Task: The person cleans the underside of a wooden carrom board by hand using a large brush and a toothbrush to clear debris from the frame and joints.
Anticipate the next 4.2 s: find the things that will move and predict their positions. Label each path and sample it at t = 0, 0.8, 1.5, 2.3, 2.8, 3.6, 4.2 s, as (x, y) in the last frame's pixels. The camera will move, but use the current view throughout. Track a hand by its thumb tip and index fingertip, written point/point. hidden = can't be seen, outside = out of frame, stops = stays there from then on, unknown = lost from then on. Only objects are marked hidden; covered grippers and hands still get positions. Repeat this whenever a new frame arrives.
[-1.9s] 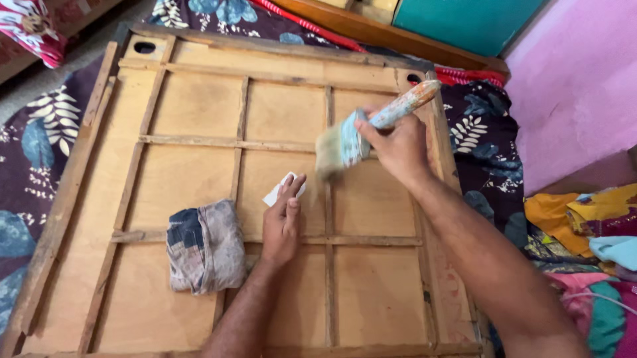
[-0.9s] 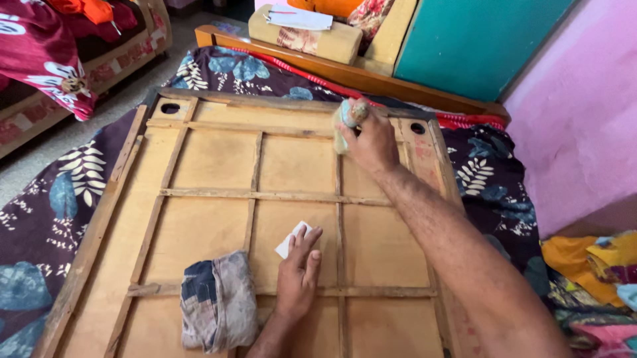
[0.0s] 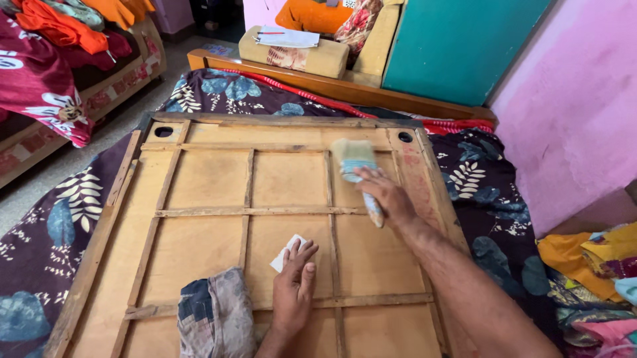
large paintbrush with light blue handle: (362, 179) (377, 179) (403, 164) (340, 164) (352, 167) (351, 226) outside
right hand: (370, 197)/(359, 189) (375, 200)/(369, 186) (405, 179)/(396, 173) (341, 179)/(332, 175) (349, 182)/(344, 174) (346, 239)/(346, 227) outside

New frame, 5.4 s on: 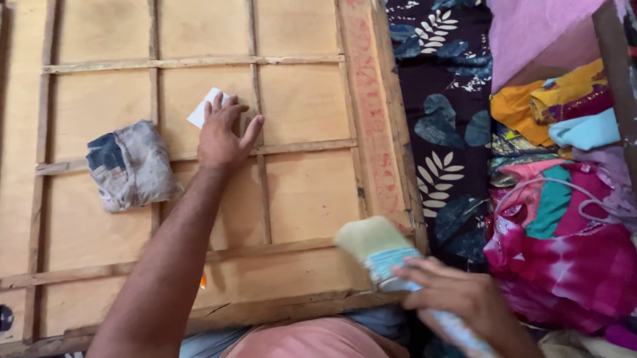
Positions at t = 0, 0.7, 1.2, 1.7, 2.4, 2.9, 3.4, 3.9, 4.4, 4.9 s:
large paintbrush with light blue handle: (410, 278) (484, 277) (426, 261) (412, 185) (399, 114) (357, 113) (307, 135) (351, 201) (337, 196) (336, 209)
left hand: (260, 120)/(246, 110) (261, 120)/(247, 110) (262, 120)/(248, 110) (264, 121)/(253, 110) (268, 124)/(255, 109) (302, 142)/(290, 106) (327, 131)/(328, 123) (340, 223)/(373, 210) (326, 214)/(356, 198) (323, 232)/(350, 225)
right hand: (420, 310)/(414, 300) (483, 307)/(478, 296) (432, 283)/(429, 271) (403, 192)/(404, 185) (385, 118)/(389, 113) (347, 112)/(363, 96) (398, 138)/(403, 126) (410, 139)/(413, 132) (415, 134)/(413, 132) (414, 134)/(413, 132)

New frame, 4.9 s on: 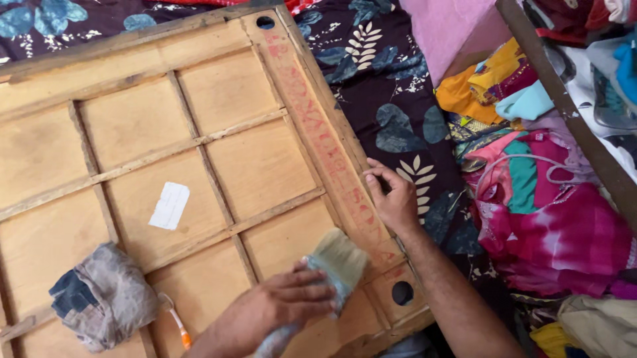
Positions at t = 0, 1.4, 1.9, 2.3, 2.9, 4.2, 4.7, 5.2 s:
large paintbrush with light blue handle: (314, 293) (326, 268) (266, 295) (307, 270) (200, 328) (123, 282) (104, 268) (122, 290)
left hand: (308, 324)/(332, 308) (337, 292)/(345, 260) (283, 308)/(281, 275) (317, 293)/(324, 256) (207, 338)/(217, 323) (116, 295)/(122, 280) (105, 277)/(109, 277) (132, 298)/(133, 305)
right hand: (370, 175)/(369, 172) (363, 182)/(366, 178) (362, 182)/(364, 179) (362, 182)/(364, 178) stops

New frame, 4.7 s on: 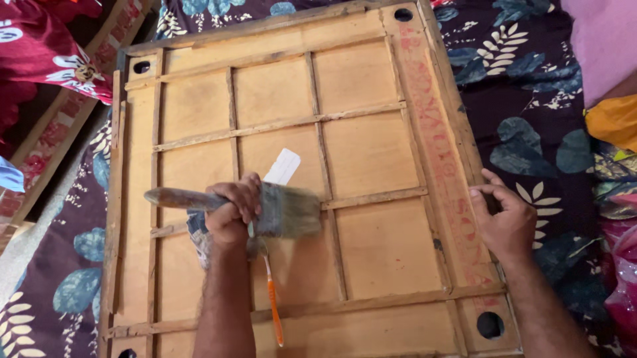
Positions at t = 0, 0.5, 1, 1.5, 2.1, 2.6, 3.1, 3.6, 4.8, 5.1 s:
large paintbrush with light blue handle: (239, 206) (248, 227) (254, 251) (267, 270) (263, 266) (241, 261) (242, 264) (371, 203) (398, 247) (347, 164)
left hand: (239, 213)/(241, 214) (254, 235)/(252, 241) (250, 262)/(252, 263) (260, 281)/(260, 285) (275, 275)/(274, 279) (249, 269)/(253, 271) (252, 269)/(252, 272) (377, 220)/(357, 165) (293, 203)/(284, 181) (297, 206)/(289, 185)
right hand: (473, 190)/(477, 187) (473, 192)/(478, 188) (474, 190)/(479, 190) (477, 194)/(482, 194) (473, 190)/(478, 186) (398, 255)/(384, 210) (399, 249)/(389, 209) (376, 251)/(380, 214) (392, 252)/(383, 235) (339, 164)/(336, 152)

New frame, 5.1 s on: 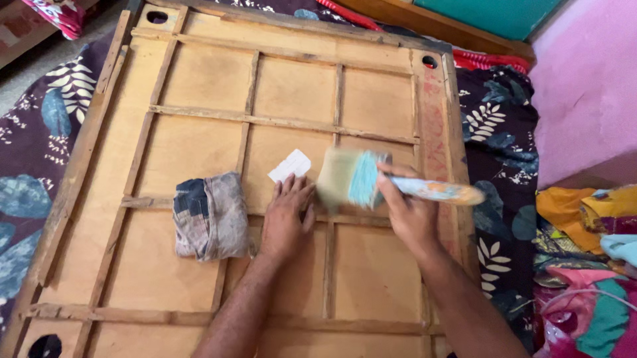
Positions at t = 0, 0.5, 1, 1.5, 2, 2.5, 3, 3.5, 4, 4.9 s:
large paintbrush with light blue handle: (390, 184) (399, 200) (388, 163) (363, 164) (371, 174) (438, 155) (446, 70) (434, 65) (396, 82) (376, 51)
left hand: (310, 208)/(310, 184) (300, 210)/(305, 178) (300, 212)/(307, 180) (310, 213)/(311, 183) (313, 210)/(312, 183) (323, 214)/(326, 190) (331, 224)/(331, 201) stops
right hand: (382, 182)/(382, 169) (390, 203)/(383, 195) (376, 163)/(374, 157) (357, 173)/(344, 153) (367, 190)/(355, 168) (431, 160)/(431, 145) (436, 70)/(444, 58) (422, 69)/(426, 62) (399, 99)/(390, 91) (372, 41)/(375, 49)

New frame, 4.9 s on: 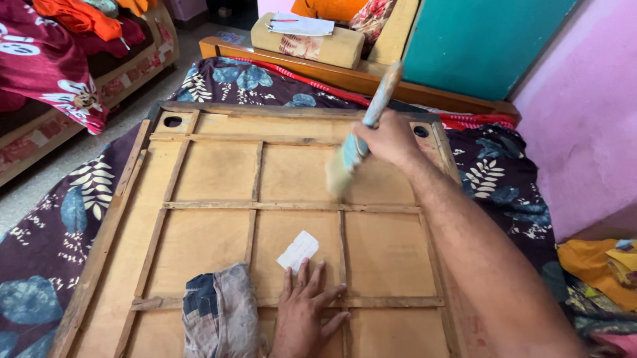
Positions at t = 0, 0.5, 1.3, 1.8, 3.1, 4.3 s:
large paintbrush with light blue handle: (362, 134) (351, 165) (369, 297) (396, 275) (400, 332) outside
folded grey and navy cloth: (220, 313) (220, 313) (220, 313) (220, 313) (220, 313) outside
left hand: (346, 315)/(341, 287) (345, 315)/(340, 282) (337, 299)/(313, 258) (334, 296)/(314, 257) (324, 291)/(312, 262) outside
right hand: (357, 127)/(361, 132) (343, 168)/(347, 160) (369, 309)/(364, 296) (403, 297)/(398, 289) outside/(397, 346) outside

